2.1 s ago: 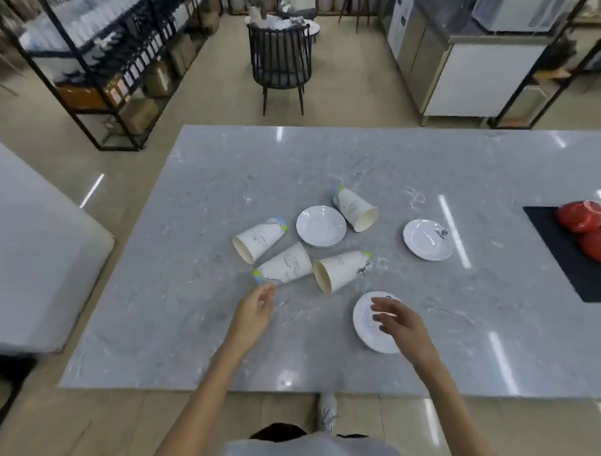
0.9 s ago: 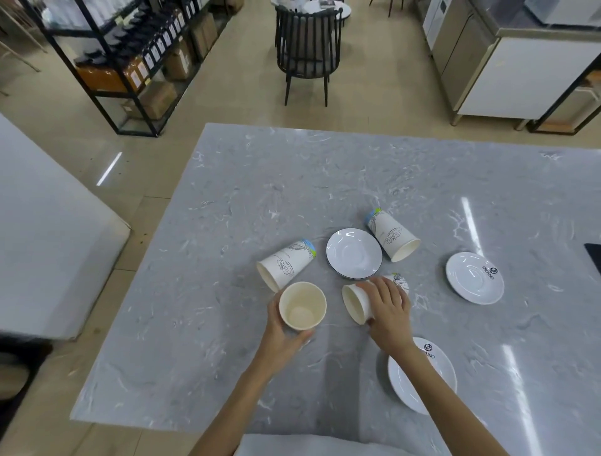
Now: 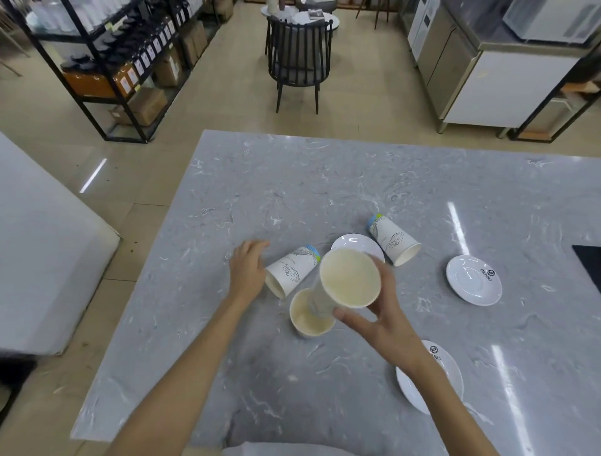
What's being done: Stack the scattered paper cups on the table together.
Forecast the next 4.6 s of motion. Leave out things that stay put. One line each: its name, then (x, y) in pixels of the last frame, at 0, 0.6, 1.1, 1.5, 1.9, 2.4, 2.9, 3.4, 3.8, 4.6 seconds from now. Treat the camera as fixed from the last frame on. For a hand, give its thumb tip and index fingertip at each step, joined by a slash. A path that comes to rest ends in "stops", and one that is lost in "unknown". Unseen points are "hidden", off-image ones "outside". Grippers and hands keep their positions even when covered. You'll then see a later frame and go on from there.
white printed paper cup: (310, 315) (302, 324) (341, 313) (351, 314) (347, 311) (348, 307) (346, 315) (335, 313) (345, 313) (265, 396)
white printed paper cup: (346, 281) (301, 314) (346, 298) hidden hidden hidden hidden hidden hidden hidden
white printed paper cup: (292, 271) (294, 273) (250, 278) (347, 289) (346, 299) (347, 299) (349, 300) hidden hidden hidden
white printed paper cup: (394, 241) (394, 241) (394, 241) (394, 241) (394, 241) (394, 237) (390, 255) (343, 298) (352, 294) (242, 367)
left hand: (258, 262)/(267, 244) (275, 265)/(294, 271) (270, 291)/(241, 272) (364, 318)/(339, 268) (361, 322)/(334, 274) (360, 327)/(336, 282) (362, 322)/(337, 281) (361, 320)/(337, 281) (365, 319)/(344, 284) (267, 396)/(255, 375)
right hand: (335, 315)/(358, 261) (297, 339)/(311, 291) (333, 322)/(355, 281) (336, 323)/(356, 284) (344, 328)/(358, 283) (390, 256)/(416, 237) (412, 260)/(413, 214) (332, 319)/(337, 273) (344, 303)/(359, 263) (340, 412)/(331, 419)

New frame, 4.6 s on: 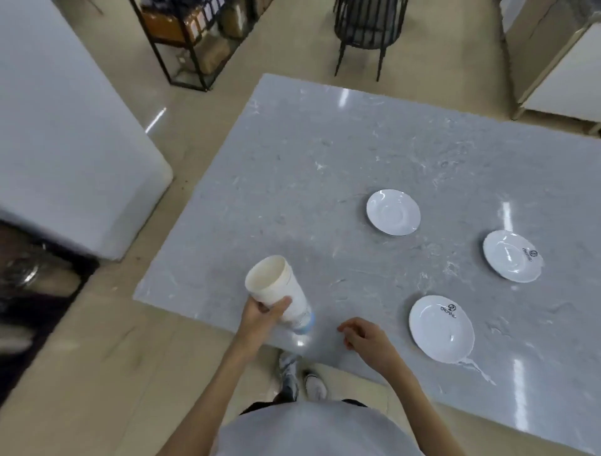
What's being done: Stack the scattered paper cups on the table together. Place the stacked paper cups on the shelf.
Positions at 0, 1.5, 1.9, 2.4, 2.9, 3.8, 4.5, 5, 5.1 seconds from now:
white printed paper cup: (286, 301) outside outside outside hidden outside outside outside outside
white printed paper cup: (269, 277) outside outside outside hidden hidden hidden hidden hidden
left hand: (287, 303)/(279, 285) outside outside outside unknown
right hand: (349, 333)/(340, 335) outside outside outside unknown

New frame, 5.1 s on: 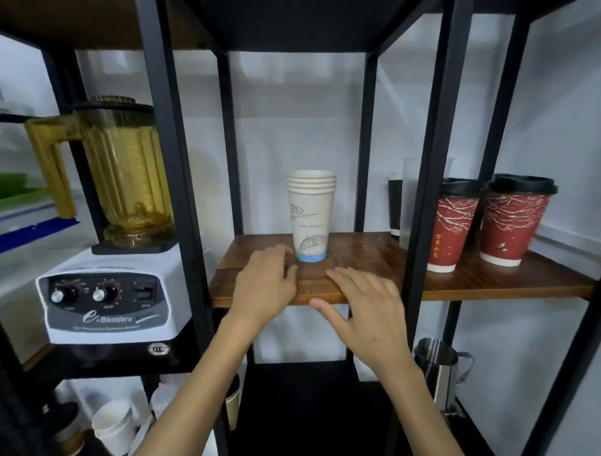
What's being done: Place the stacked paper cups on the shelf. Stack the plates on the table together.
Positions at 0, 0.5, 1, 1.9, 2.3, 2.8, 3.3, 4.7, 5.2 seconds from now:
left hand: (294, 263)/(290, 253) outside unknown
right hand: (315, 299)/(331, 276) outside unknown

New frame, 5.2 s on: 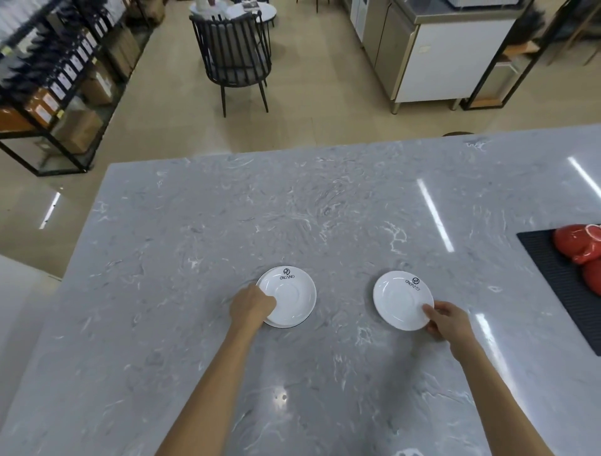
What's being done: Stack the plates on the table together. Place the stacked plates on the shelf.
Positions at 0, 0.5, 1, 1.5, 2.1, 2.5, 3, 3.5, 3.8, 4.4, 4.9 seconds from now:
white saucer with logo: (286, 296) (270, 298) hidden hidden hidden hidden hidden hidden hidden hidden hidden
white saucer with logo: (403, 300) (308, 287) (285, 293) (283, 296) (284, 296) (284, 296) (284, 366) outside outside outside hidden
left hand: (264, 304)/(261, 298) (251, 302)/(252, 297) (255, 303)/(258, 306) (261, 302)/(261, 302) (273, 296)/(257, 294) (279, 294)/(252, 295) (282, 370)/(257, 360) outside outside outside unknown
right hand: (425, 309)/(425, 310) (331, 277)/(331, 278) (308, 278)/(310, 276) (303, 282)/(313, 277) (306, 289)/(309, 285) (303, 282)/(307, 286) (303, 361)/(315, 348) outside outside outside outside

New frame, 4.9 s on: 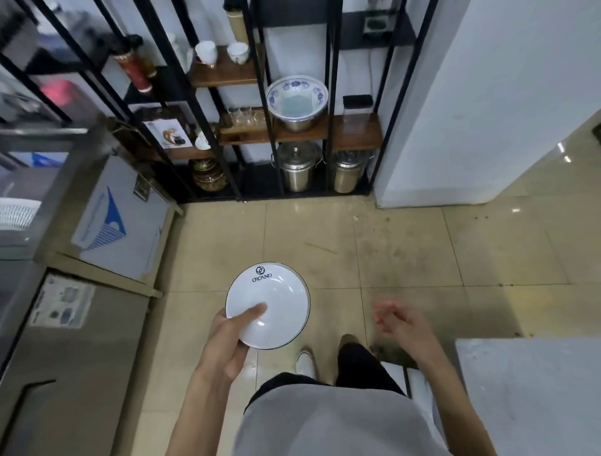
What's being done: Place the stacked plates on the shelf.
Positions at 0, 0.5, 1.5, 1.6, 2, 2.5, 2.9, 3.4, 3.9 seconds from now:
white saucer with logo: (268, 306) (296, 179) (288, 11) (290, 9) (292, 2) outside outside stops
left hand: (266, 310)/(263, 299) (297, 178)/(291, 178) (286, 7)/(272, 12) (287, 7)/(270, 11) outside/(273, 3) outside outside stops
right hand: (382, 312)/(371, 309) (378, 169)/(367, 168) (296, 2)/(307, 5) outside/(308, 1) outside outside (293, 6)/outside stops

